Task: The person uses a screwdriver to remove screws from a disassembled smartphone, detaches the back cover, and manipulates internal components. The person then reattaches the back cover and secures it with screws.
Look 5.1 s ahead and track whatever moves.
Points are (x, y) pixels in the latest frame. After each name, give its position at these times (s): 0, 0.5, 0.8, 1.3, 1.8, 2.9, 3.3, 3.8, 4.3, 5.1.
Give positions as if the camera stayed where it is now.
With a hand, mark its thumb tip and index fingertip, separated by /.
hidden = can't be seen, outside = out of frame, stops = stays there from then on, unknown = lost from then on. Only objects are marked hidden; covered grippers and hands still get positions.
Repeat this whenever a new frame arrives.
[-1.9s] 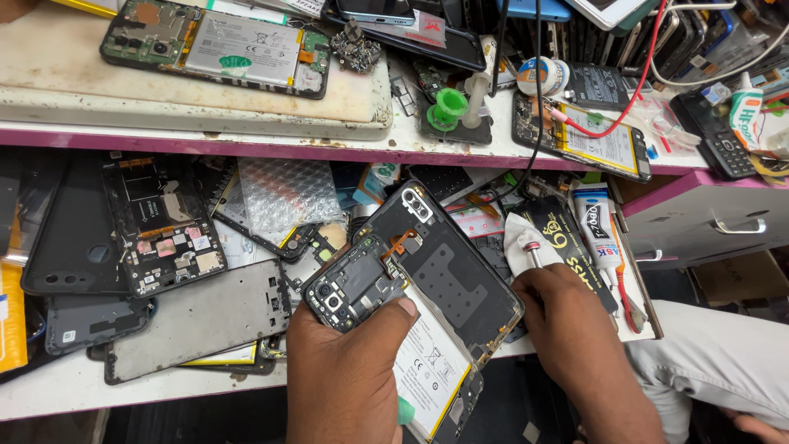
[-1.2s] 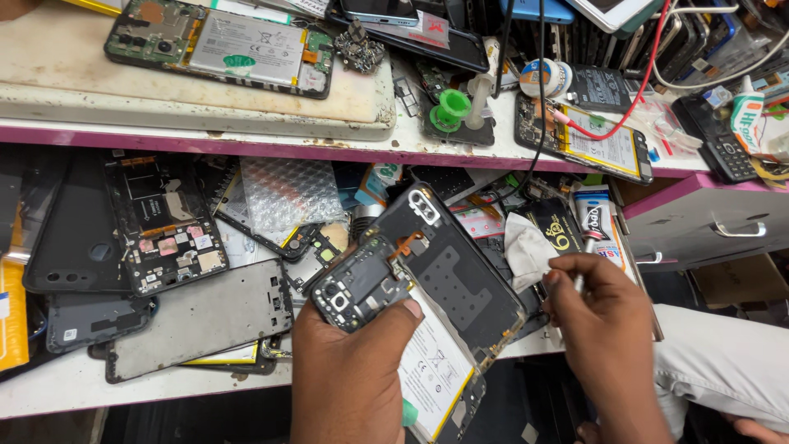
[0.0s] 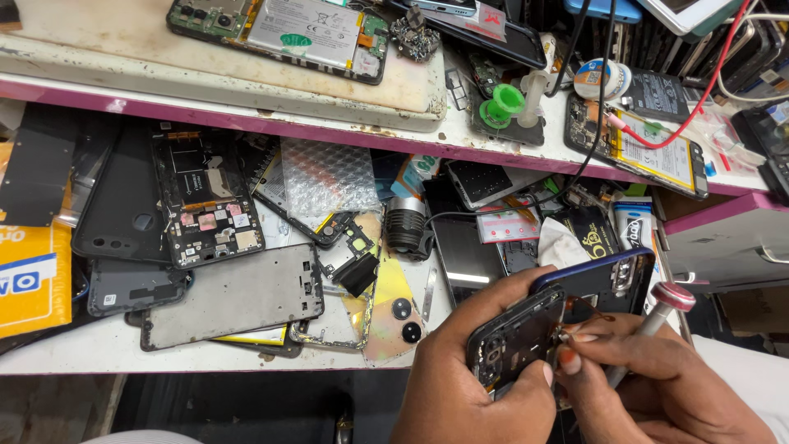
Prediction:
opened smartphone body with white battery: (528, 364) (528, 360) (526, 362) (521, 351) (501, 348) (426, 330) (428, 330) (442, 340) (510, 370) (508, 369)
blue phone back cover with black interior: (598, 296) (599, 299) (601, 298) (603, 296) (572, 299) (478, 257) (477, 261) (493, 281) (569, 319) (562, 314)
silver precision screwdriver with red cap: (641, 335) (647, 335) (649, 335) (642, 338) (628, 333) (641, 299) (636, 300) (711, 325) (687, 348) (672, 352)
left hand: (538, 372)/(548, 280) (535, 374)/(555, 282) (529, 371)/(552, 281) (533, 376)/(548, 283) (514, 370)/(522, 282) (433, 295)/(416, 229) (435, 295)/(411, 229) (453, 307)/(437, 246) (526, 360)/(521, 293) (523, 356)/(514, 290)
right hand: (581, 355)/(585, 343) (582, 363)/(580, 346) (576, 360)/(584, 345) (576, 358)/(566, 341) (553, 343)/(575, 340) (602, 309)/(679, 263) (594, 309)/(673, 266) (657, 324)/outside (619, 330)/(639, 320) (610, 338)/(630, 329)

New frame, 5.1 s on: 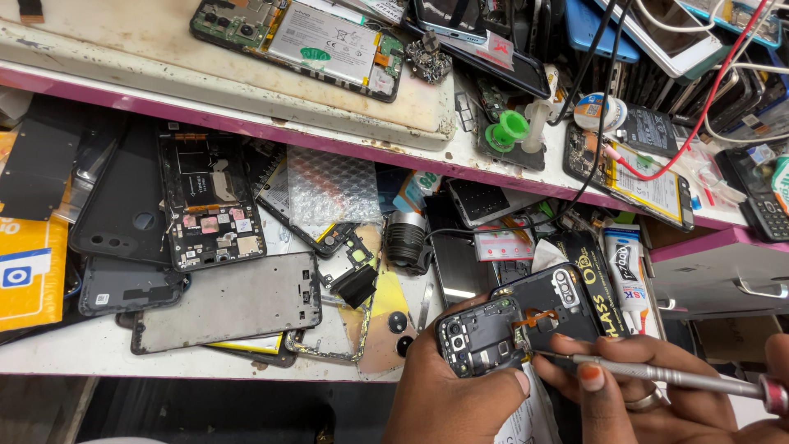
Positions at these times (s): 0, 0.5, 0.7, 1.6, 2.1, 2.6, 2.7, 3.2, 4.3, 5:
opened smartphone body with white battery: (503, 385) (501, 379) (505, 389) (492, 388) (497, 391) (490, 391) (494, 393) (494, 395) (487, 374) (449, 358)
blue phone back cover with black interior: (557, 333) (559, 330) (562, 341) (554, 364) (560, 374) (549, 371) (552, 373) (552, 376) (545, 339) (469, 343)
silver precision screwdriver with red cap: (660, 374) (655, 366) (648, 367) (629, 378) (636, 377) (612, 371) (613, 375) (619, 384) hidden (549, 284)
left hand: (519, 373)/(510, 307) (518, 367)/(527, 315) (521, 371)/(533, 314) (505, 372)/(514, 304) (504, 380)/(518, 312) (497, 372)/(511, 312) (495, 373)/(510, 309) (502, 377)/(521, 319) (500, 345)/(483, 269) (396, 302)/(420, 229)
right hand: (601, 358)/(620, 349) (608, 352)/(621, 348) (602, 351)/(615, 352) (608, 369)/(674, 332) (619, 353)/(680, 344) (591, 371)/(636, 351) (590, 361)/(648, 353) (581, 353)/(644, 353) (626, 354)/(558, 338) (497, 440)/(460, 328)

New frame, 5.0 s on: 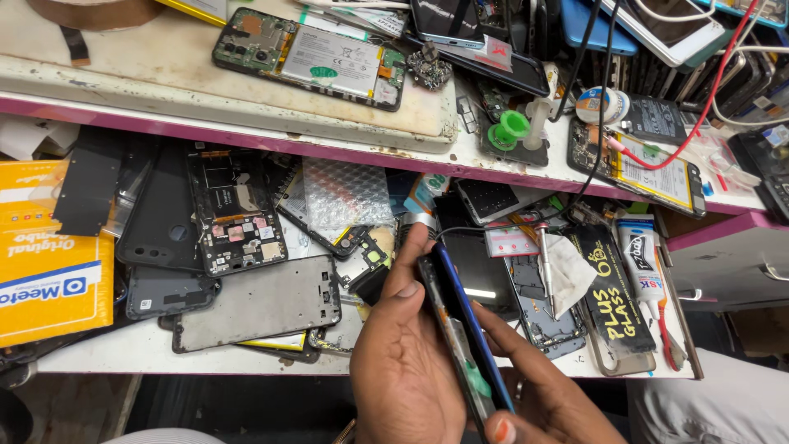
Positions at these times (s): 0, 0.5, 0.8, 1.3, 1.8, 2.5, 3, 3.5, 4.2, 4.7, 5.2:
opened smartphone body with white battery: (456, 345) (481, 324) (504, 319) (483, 333) (500, 344) (475, 330) (479, 312) (482, 314) (499, 315) (506, 312) (524, 304)
blue phone back cover with black interior: (475, 331) (510, 320) (527, 309) (540, 316) (545, 320) (516, 319) (509, 306) (494, 311) (538, 305) (553, 285) (549, 291)
left hand: (403, 292)/(426, 227) (500, 361)/(448, 229) (521, 355)/(467, 228) (532, 354)/(478, 236) (524, 376)/(459, 241) (487, 340)/(450, 238) (492, 327)/(437, 224) (463, 277)/(425, 219) (517, 316)/(440, 215) (530, 342)/(453, 212) (547, 340)/(448, 217)
right hand: (502, 419)/(470, 320) (510, 394)/(503, 309) (542, 377)/(521, 317) (540, 363)/(536, 321) (536, 379)/(534, 322) (537, 390)/(523, 309) (517, 388)/(525, 305) (500, 401)/(510, 308) (549, 368)/(538, 298) (617, 343)/(569, 307) (598, 364)/(562, 294)

